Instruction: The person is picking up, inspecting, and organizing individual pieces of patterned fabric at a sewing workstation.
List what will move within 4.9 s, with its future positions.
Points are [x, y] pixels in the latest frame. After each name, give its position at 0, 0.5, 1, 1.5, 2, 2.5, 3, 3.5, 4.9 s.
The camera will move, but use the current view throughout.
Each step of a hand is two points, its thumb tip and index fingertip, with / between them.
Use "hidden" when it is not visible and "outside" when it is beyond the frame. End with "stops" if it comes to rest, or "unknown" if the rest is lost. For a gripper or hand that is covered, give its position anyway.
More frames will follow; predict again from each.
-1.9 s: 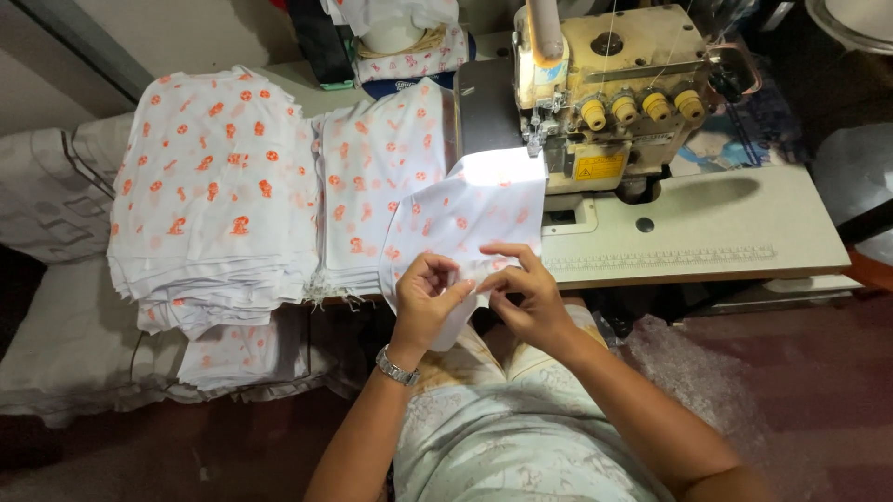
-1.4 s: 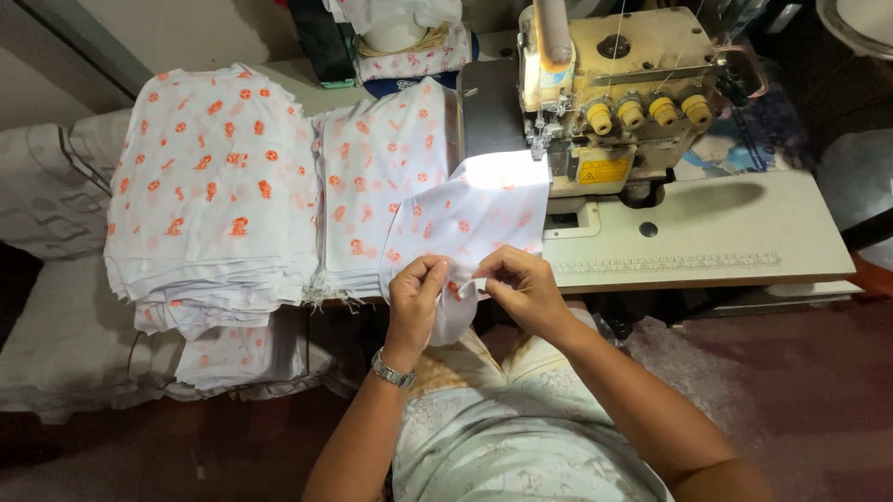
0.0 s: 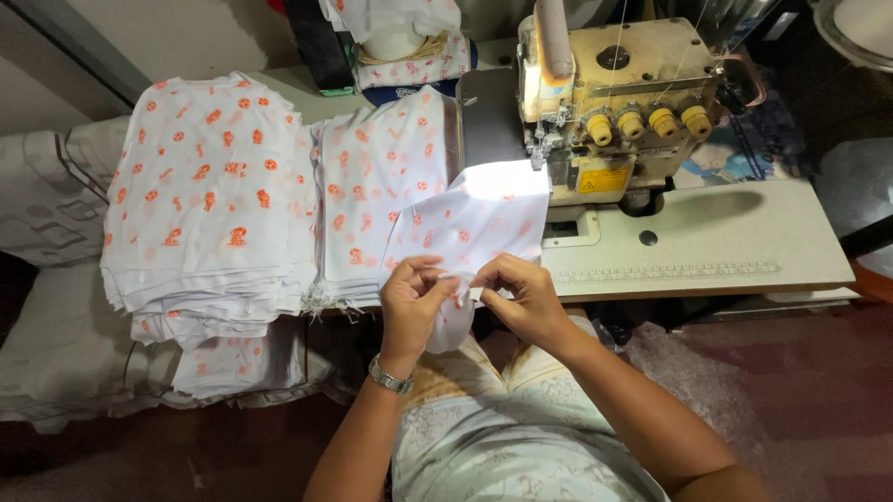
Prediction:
left hand: [458, 278]/[442, 263] [440, 267]/[445, 277] [440, 270]/[446, 277] [435, 265]/[440, 267] [438, 271]/[439, 267] [430, 278]/[419, 264] [433, 285]/[425, 260] [431, 295]/[427, 254] [447, 287]/[446, 286]
right hand: [481, 291]/[474, 285] [478, 288]/[474, 285] [478, 290]/[472, 286] [478, 285]/[474, 283] [447, 280]/[449, 280] [440, 276]/[443, 274] [441, 276]/[444, 272] [441, 274]/[447, 271] [551, 227]/[556, 211]

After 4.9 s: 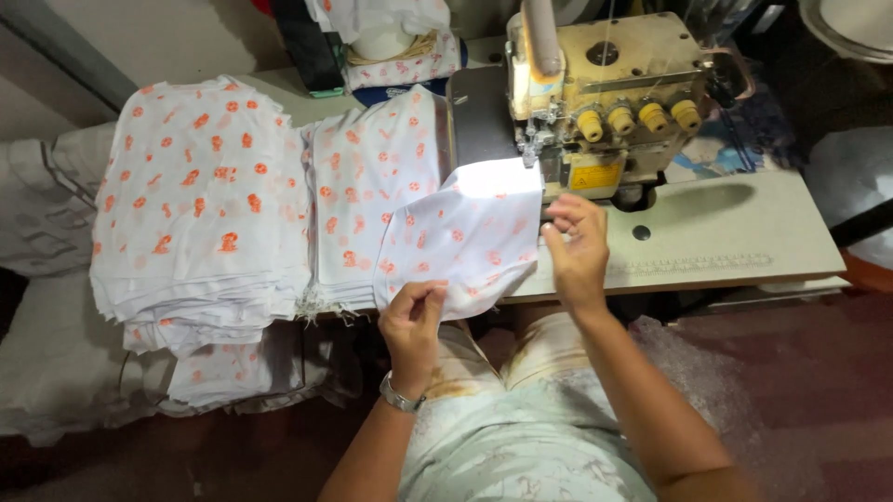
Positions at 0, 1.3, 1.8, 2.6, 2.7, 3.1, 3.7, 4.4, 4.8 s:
white fabric piece with orange print: [465, 240] [473, 270] [473, 271] [472, 267] [472, 267] [471, 266] [472, 266] [471, 261] [493, 248]
left hand: [443, 288]/[441, 287] [545, 392]/[533, 401] [545, 395]/[532, 399] [542, 401]/[526, 408] [541, 403]/[527, 409] [540, 401]/[522, 406] [529, 401]/[524, 406] [478, 362]/[482, 352] [483, 225]/[482, 226]
right hand: [545, 225]/[550, 209] [530, 242]/[535, 242] [527, 211]/[525, 219] [531, 279]/[534, 277] [533, 284]/[535, 282] [539, 301]/[541, 300] [541, 301]/[549, 297] [535, 304]/[533, 300] [534, 305]/[532, 303]

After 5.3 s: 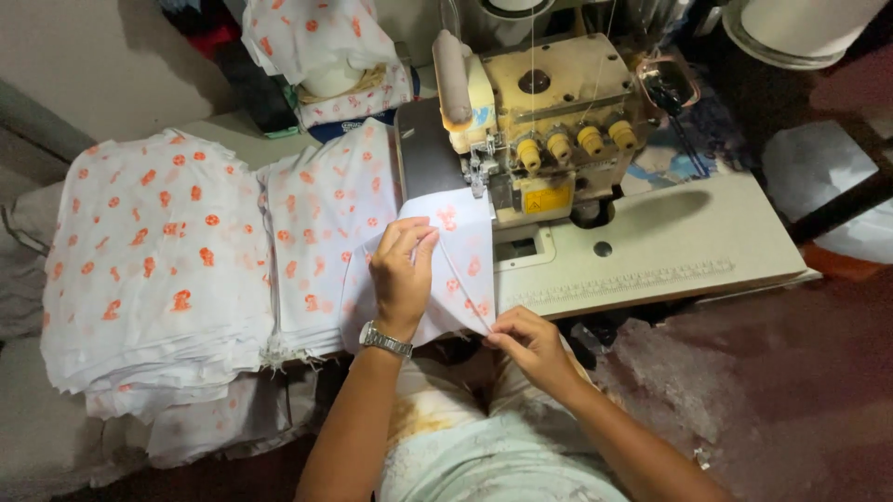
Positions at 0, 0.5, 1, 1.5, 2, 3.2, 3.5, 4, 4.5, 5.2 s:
white fabric piece with orange print: [445, 273] [449, 269] [452, 267] [452, 266] [454, 256] [449, 209] [445, 202] [435, 181] [431, 172] [427, 167]
left hand: [436, 232]/[434, 236] [444, 224]/[442, 220] [444, 221]/[441, 218] [443, 219]/[441, 216] [439, 210]/[442, 207] [436, 201]/[434, 189] [431, 201]/[431, 186] [426, 195]/[426, 173] [423, 182]/[415, 160] [421, 174]/[405, 166]
right hand: [488, 335]/[489, 335] [497, 336]/[496, 334] [498, 338]/[497, 335] [496, 341]/[495, 339] [497, 327]/[496, 324] [483, 264]/[487, 260] [482, 250]/[487, 246] [482, 228]/[484, 223] [483, 214]/[479, 204] [492, 268]/[491, 252]

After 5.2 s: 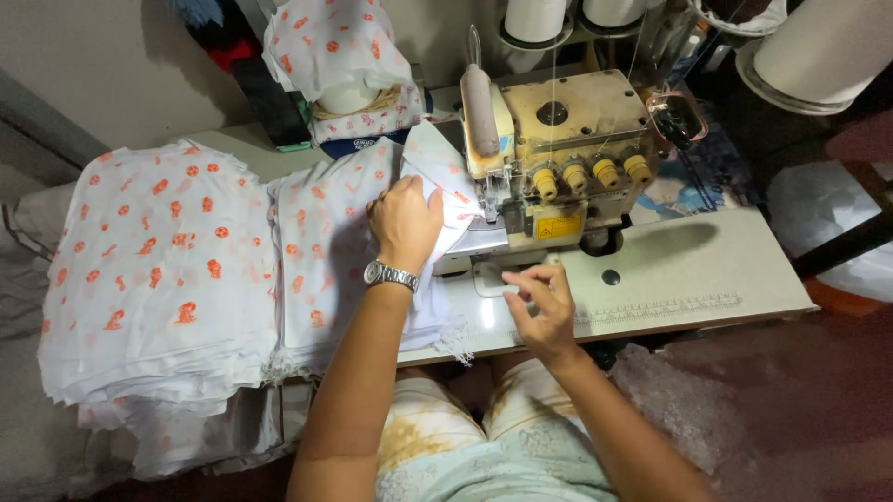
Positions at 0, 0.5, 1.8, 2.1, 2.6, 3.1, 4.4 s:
white fabric piece with orange print: [442, 188] [438, 193] [447, 295] [469, 288] [475, 281] [450, 322] [427, 342]
left hand: [437, 195]/[420, 186] [422, 176]/[402, 170] [444, 296]/[409, 269] [447, 312]/[438, 303] [444, 313]/[444, 306] [379, 292]/[385, 279] [317, 248]/[312, 226]
right hand: [505, 292]/[504, 276] [505, 336]/[502, 328] [478, 281]/[478, 248] [515, 247]/[513, 239] [519, 229]/[517, 219] [507, 380]/[493, 378] [500, 238]/[509, 228]

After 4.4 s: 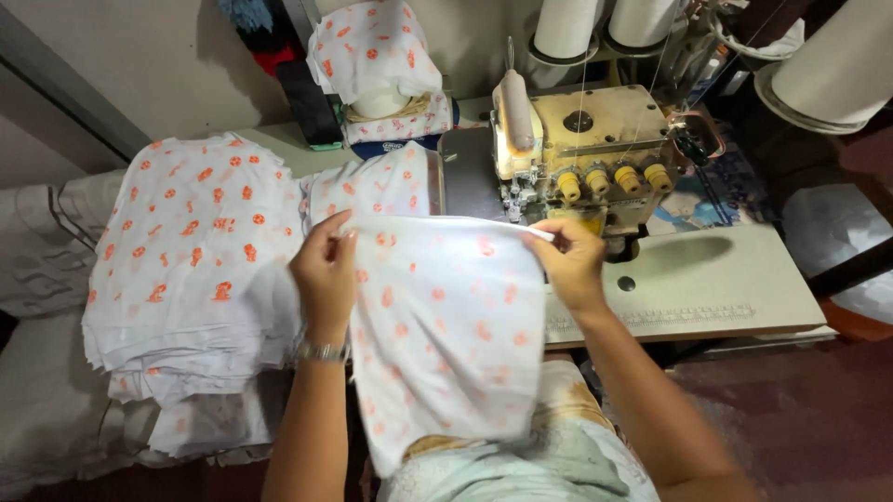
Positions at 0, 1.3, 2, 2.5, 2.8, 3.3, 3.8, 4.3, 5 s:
white fabric piece with orange print: [446, 332] [463, 308] [466, 308] [469, 308] [471, 305] [469, 306] [467, 306] [470, 308] [462, 304]
left hand: [349, 237]/[347, 216] [494, 253]/[495, 242] [503, 249]/[505, 239] [501, 253]/[498, 242] [494, 244]/[488, 239] [495, 238]/[485, 238] [494, 239]/[503, 220] [504, 236]/[506, 228] [494, 224]/[487, 222]
right hand: [521, 238]/[530, 229] [502, 249]/[518, 247] [502, 248]/[511, 245] [507, 244]/[514, 243] [513, 241]/[523, 239] [513, 240]/[525, 238] [514, 241]/[529, 240] [511, 255]/[534, 242] [495, 273]/[513, 266]

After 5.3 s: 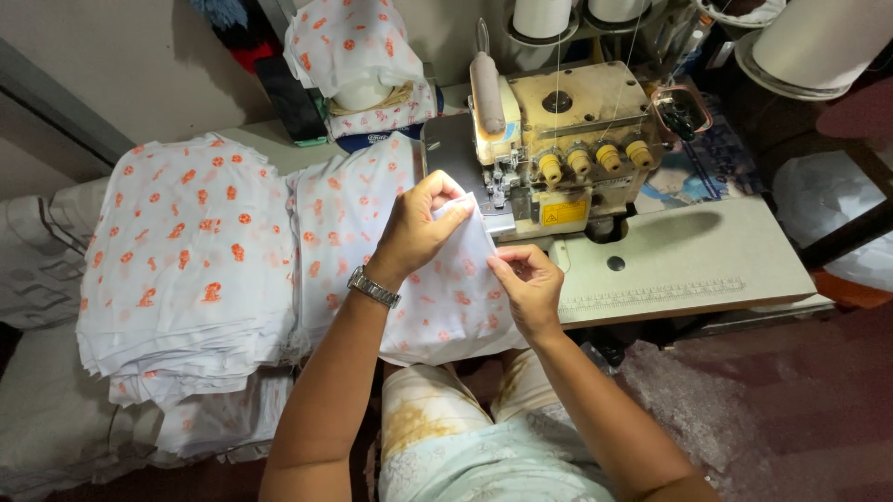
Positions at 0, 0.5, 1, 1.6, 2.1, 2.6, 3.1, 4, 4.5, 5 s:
white fabric piece with orange print: [449, 290] [460, 291] [456, 287] [430, 277] [431, 276] [455, 282] [450, 288] [443, 296] [437, 298] [433, 286]
left hand: [469, 208]/[463, 206] [480, 205]/[476, 208] [483, 209]/[476, 215] [513, 235]/[505, 206] [514, 232]/[507, 198] [463, 253]/[422, 219] [404, 296]/[406, 285] [386, 288]/[380, 276] [490, 382]/[490, 384] [426, 321]/[434, 310]
right hand: [487, 258]/[500, 256] [500, 267]/[508, 262] [497, 276]/[506, 271] [513, 274]/[521, 267] [521, 261]/[529, 256] [500, 298]/[502, 283] [495, 346]/[488, 341] [490, 369]/[476, 365] [504, 351]/[482, 362] [465, 328]/[469, 318]

